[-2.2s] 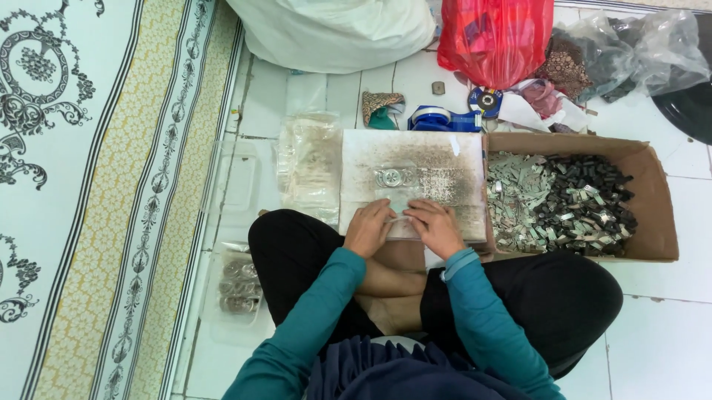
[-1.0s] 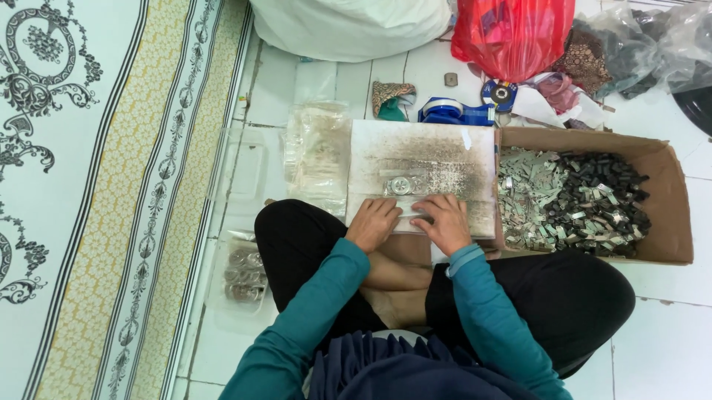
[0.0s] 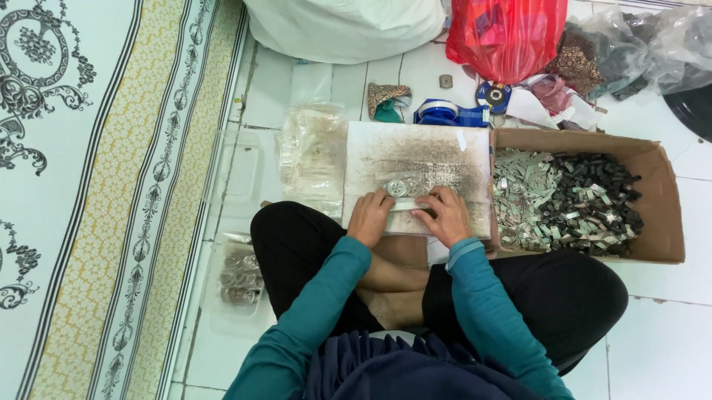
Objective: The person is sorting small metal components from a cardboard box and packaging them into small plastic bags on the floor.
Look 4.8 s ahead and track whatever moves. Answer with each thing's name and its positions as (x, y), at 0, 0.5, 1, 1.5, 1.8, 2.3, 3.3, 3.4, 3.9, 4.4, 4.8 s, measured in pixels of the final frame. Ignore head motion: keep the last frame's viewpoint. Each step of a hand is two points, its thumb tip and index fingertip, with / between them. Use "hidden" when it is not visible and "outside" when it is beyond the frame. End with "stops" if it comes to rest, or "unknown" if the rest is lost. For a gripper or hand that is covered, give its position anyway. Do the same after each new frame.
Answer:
left hand: (388, 206)/(391, 205) (390, 202)/(392, 198) (390, 195)/(401, 193) (393, 197)/(401, 193) (391, 203)/(398, 195) (389, 204)/(396, 196) (388, 204)/(395, 195) (389, 203)/(395, 193) (396, 197)/(397, 195) (395, 200)/(394, 197) (394, 200)/(393, 201)
right hand: (413, 211)/(419, 202) (417, 200)/(419, 200) (424, 188)/(424, 181) (491, 109)/(487, 98) (479, 112)/(477, 110) (479, 108)/(478, 111) (499, 114)/(504, 99) (502, 106)/(512, 89) (459, 120)/(457, 90) (417, 193)/(390, 172) (412, 192)/(391, 166)

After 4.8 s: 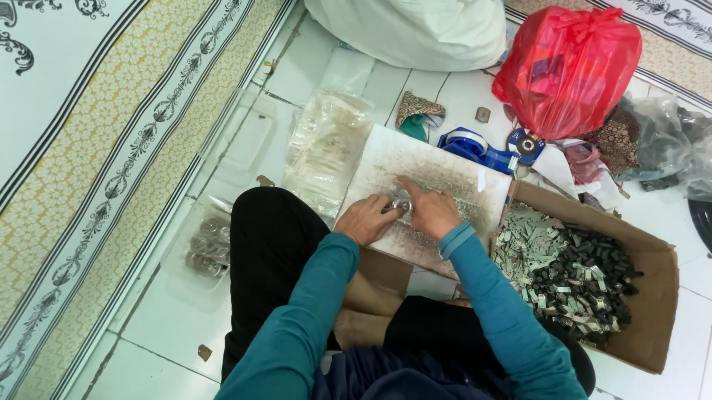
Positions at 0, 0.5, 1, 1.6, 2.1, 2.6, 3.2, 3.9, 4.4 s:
small clear plastic bag of metal parts: (403, 208) (408, 210) (403, 206) (223, 217) (202, 265) (174, 246) (169, 240) stops
clear plastic tub of packets: (204, 251) (204, 251) (204, 251) (204, 251) (215, 246) (187, 223) (184, 206) stops
brown patterned cloth with teal lining: (418, 114) (418, 114) (418, 114) (418, 114) (418, 114) (418, 114) (418, 114) (420, 109) (485, 155)
left hand: (395, 215)/(393, 215) (393, 216)/(397, 213) (396, 208)/(396, 202) (175, 207)/(175, 191) (174, 274)/(180, 270) (152, 255)/(151, 252) (255, 181)/(256, 166) (424, 124)/(406, 113) (470, 173)/(484, 158)
right hand: (415, 212)/(402, 179) (407, 218)/(431, 171) (401, 226)/(404, 210) (231, 215)/(232, 208) (220, 249)/(215, 240) (180, 233)/(169, 222) (314, 179)/(285, 157) (450, 206)/(449, 192) (471, 180)/(507, 147)

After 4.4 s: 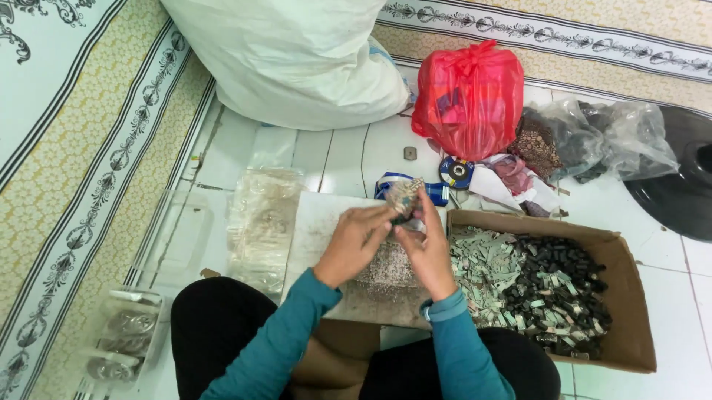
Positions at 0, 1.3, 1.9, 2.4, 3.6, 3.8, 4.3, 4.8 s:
brown patterned cloth with teal lining: (405, 200) (378, 232) (345, 149) (346, 170) stops
left hand: (388, 223)/(400, 206) (360, 216)/(372, 212) (326, 134)/(326, 127) (397, 167)/(388, 152) (463, 298)/(461, 286) (462, 292)/(460, 286) (462, 296)/(460, 296) (461, 302)/(460, 296)
right hand: (394, 229)/(418, 189) (391, 253)/(388, 248) (393, 266)/(391, 247) (489, 272)/(489, 250) (481, 303)/(481, 302) (495, 261)/(500, 250) (456, 249)/(460, 238) (487, 230)/(491, 228)

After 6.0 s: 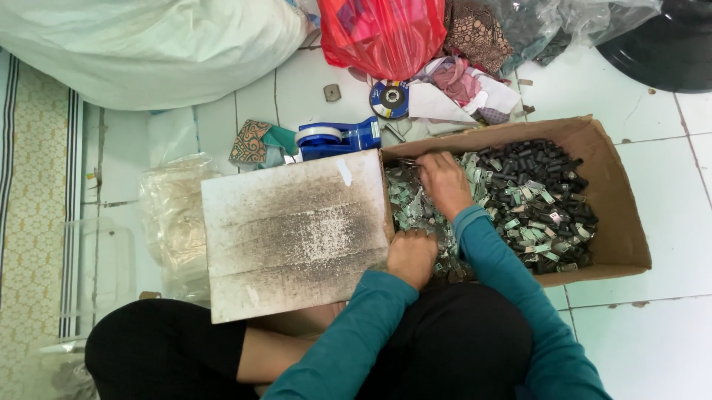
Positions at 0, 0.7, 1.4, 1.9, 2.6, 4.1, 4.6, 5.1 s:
bronze round metal piece: hidden hidden hidden (421, 190) (304, 221) (317, 220) stops
silver round metal piece: hidden hidden hidden hidden hidden (426, 187) (353, 218) (345, 222)
left hand: (424, 249)/(425, 245) (426, 248)/(424, 244) (428, 248)/(426, 244) (415, 221)/(413, 191) (296, 224)/(299, 206) (419, 185)/(425, 174) (337, 222)/(341, 211) (411, 218)/(426, 210)
right hand: (424, 168)/(420, 164) (449, 171)/(451, 160) (421, 192)/(426, 180) (429, 189)/(426, 187) (347, 194)/(337, 191) (428, 184)/(427, 179) (350, 215)/(345, 214) (437, 169)/(438, 159)

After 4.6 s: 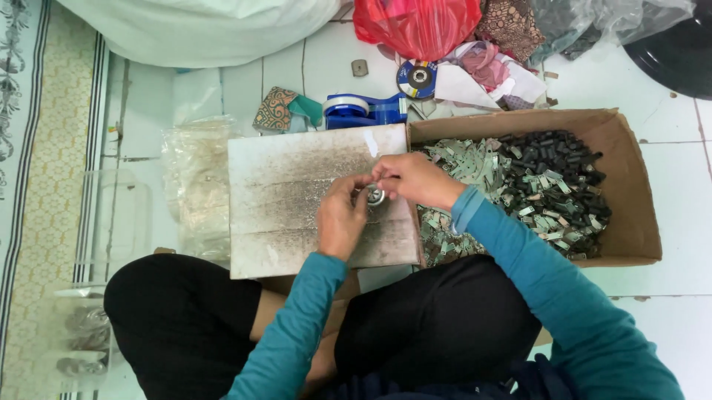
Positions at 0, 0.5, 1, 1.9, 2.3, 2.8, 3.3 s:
left hand: (366, 192)/(370, 182) (435, 196)/(449, 190) (429, 204)/(428, 207) (432, 207)/(427, 209) (436, 206)/(431, 206) stops
right hand: (379, 186)/(374, 185) (461, 153)/(463, 144) (436, 176)/(433, 154) (465, 168)/(444, 158) (452, 189)/(434, 165) (483, 180)/(458, 177) (467, 175)/(447, 169)

